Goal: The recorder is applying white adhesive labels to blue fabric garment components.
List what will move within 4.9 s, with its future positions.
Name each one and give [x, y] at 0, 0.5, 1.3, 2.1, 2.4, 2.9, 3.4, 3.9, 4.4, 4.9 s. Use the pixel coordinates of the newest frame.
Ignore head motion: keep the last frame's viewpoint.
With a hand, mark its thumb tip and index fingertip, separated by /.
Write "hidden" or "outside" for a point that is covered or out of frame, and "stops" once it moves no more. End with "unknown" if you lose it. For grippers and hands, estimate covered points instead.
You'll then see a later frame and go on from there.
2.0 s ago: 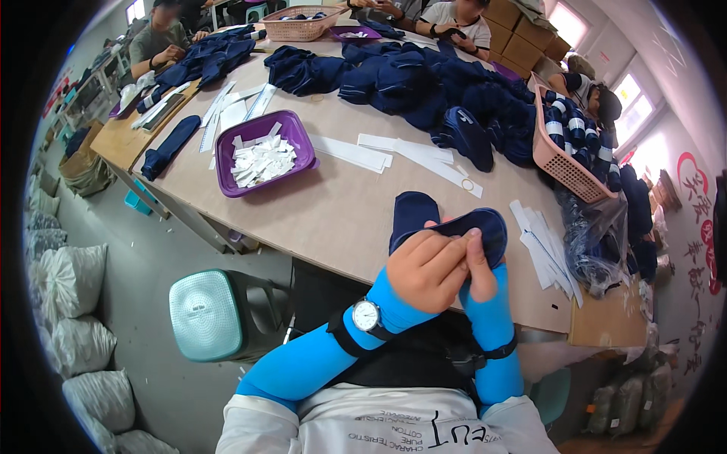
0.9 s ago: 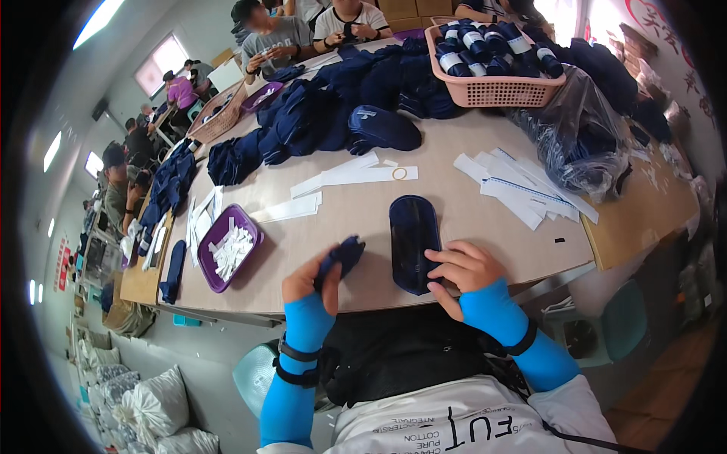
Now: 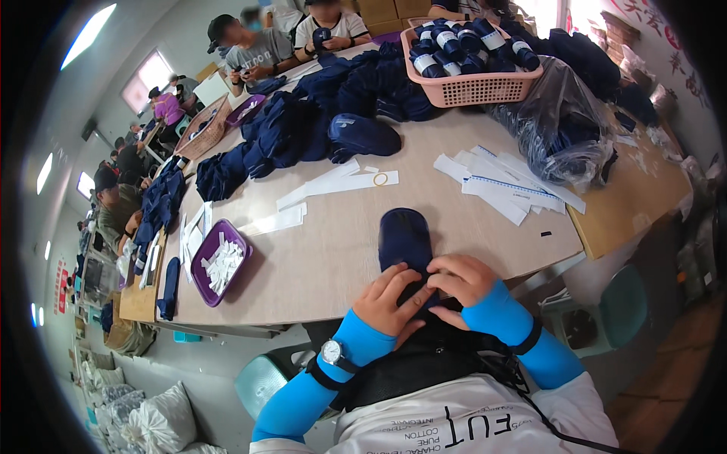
navy fabric slipper: [403, 216] [403, 216] [407, 236] [403, 259] [407, 260] [406, 262] [412, 257] [416, 268] [420, 281] [425, 295]
navy fabric slipper: [404, 247] [417, 260] [415, 260] [421, 280] hidden hidden hidden hidden hidden hidden
left hand: [418, 322]/[432, 287] [416, 318]/[426, 280] [407, 287]/[414, 270] [418, 293]/[416, 280] [405, 257]/[407, 258] [408, 278]/[408, 262] [403, 247]/[401, 248] [400, 229]/[397, 235] [419, 280]/[410, 245] [429, 301]/[419, 267]
right hand: [439, 307]/[435, 285] [440, 308]/[436, 293] [431, 275]/[438, 273] [428, 296]/[438, 277] [421, 256]/[432, 260] [413, 243]/[422, 250] [417, 235]/[419, 236] [407, 226]/[420, 234] [418, 233]/[427, 243] [419, 248]/[430, 254]

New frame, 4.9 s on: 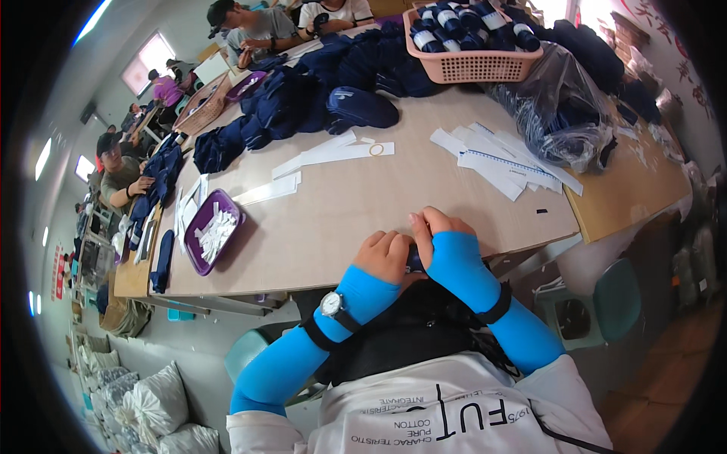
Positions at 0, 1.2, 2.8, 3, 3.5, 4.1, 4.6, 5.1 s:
navy fabric slipper: [415, 260] [401, 251] [447, 226] [460, 221] [463, 218] stops
white label strip with blue trim: [350, 152] [350, 152] [350, 152] [358, 154] [376, 225] [364, 228] [338, 259] [348, 254]
yellow rubber band: [376, 149] [376, 149] [376, 149] [376, 149] [412, 229] [401, 226] [389, 212] [389, 212]
left hand: [420, 275]/[410, 240] [411, 278]/[408, 230] [383, 250]/[379, 199] [366, 202]/[342, 162] [382, 282]/[380, 235] [362, 237]/[354, 231] [336, 268]/[339, 254] [354, 292]/[362, 272]
right hand: [411, 219]/[422, 227] [410, 270]/[413, 260] [442, 247]/[435, 220] [460, 235]/[453, 213] [464, 231]/[454, 212] [469, 224]/[458, 208] stops

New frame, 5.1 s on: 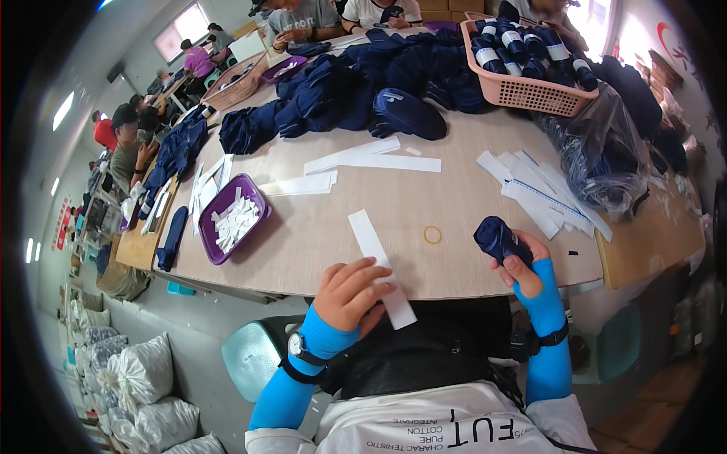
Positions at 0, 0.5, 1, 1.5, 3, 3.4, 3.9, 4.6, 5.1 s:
navy fabric slipper: [502, 243] [477, 257] [432, 255] [430, 255] [444, 294] [433, 313] [440, 291] [460, 278] [462, 276]
white label strip with blue trim: [382, 269] [369, 256] [407, 283] [417, 282] hidden [423, 230] [434, 243] [438, 291] [444, 282]
left hand: [377, 305]/[390, 288] [395, 306]/[398, 295] [432, 288]/[411, 296] [434, 279]/[427, 282] [405, 288]/[435, 316] [412, 282]/[428, 281] [434, 320]/[439, 272] [440, 302]/[442, 287] [439, 300]/[448, 275]
right hand: [506, 256]/[494, 234] [476, 275]/[472, 244] [431, 284]/[430, 235] [430, 283]/[429, 233] [437, 328]/[450, 267] [429, 333]/[437, 291] [436, 316]/[452, 242] [441, 292]/[453, 265] [438, 288]/[457, 263]

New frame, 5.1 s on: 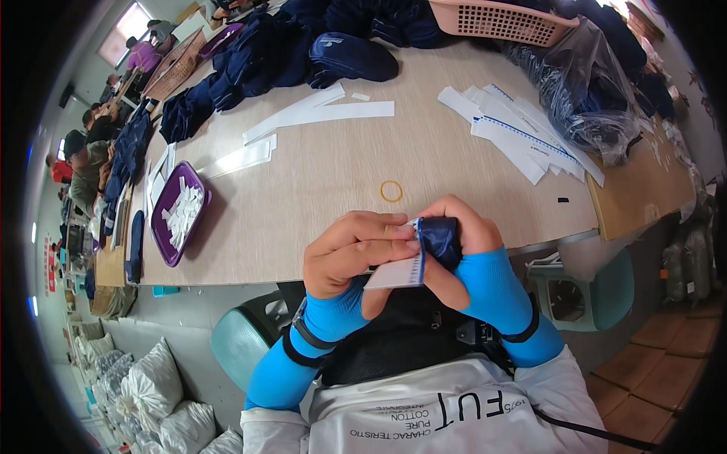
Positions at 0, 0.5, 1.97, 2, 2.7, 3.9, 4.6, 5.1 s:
white label strip with blue trim: [400, 267] [397, 266] [418, 249] [418, 249] [419, 250] [417, 252] [410, 250] [411, 246]
left hand: [407, 273]/[414, 244] [411, 276]/[413, 245] [415, 266]/[423, 236] [415, 266]/[423, 235] [416, 266]/[425, 238] [394, 254]/[408, 243] [403, 251]/[409, 237] [402, 254]/[405, 242]
right hand: [405, 259]/[425, 226] [402, 258]/[422, 223] [408, 286]/[425, 219] [408, 286]/[425, 219] [409, 283]/[426, 221] [406, 286]/[424, 232] [404, 273]/[417, 226] [403, 273]/[415, 227]

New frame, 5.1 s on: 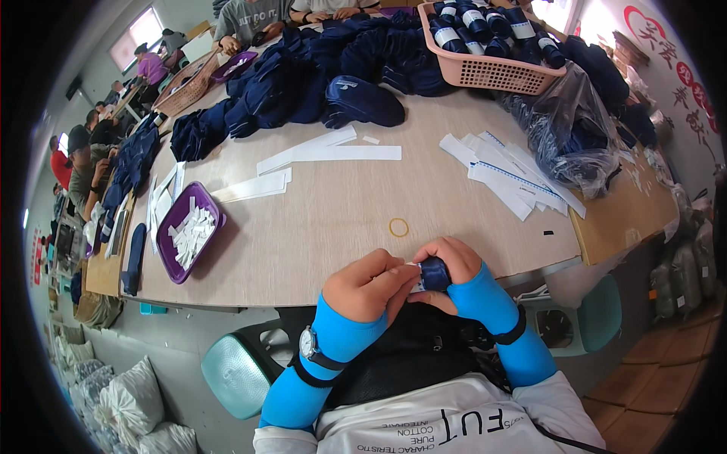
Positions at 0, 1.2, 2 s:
navy fabric slipper: [427, 275] [416, 256] [443, 224]
white label strip with blue trim: [416, 276] [414, 252] [446, 226]
left hand: [408, 283]/[413, 272] [382, 294]/[393, 290] [236, 259]/[230, 228]
right hand: [407, 301]/[419, 259] [410, 269]/[425, 239] [441, 242]/[460, 217]

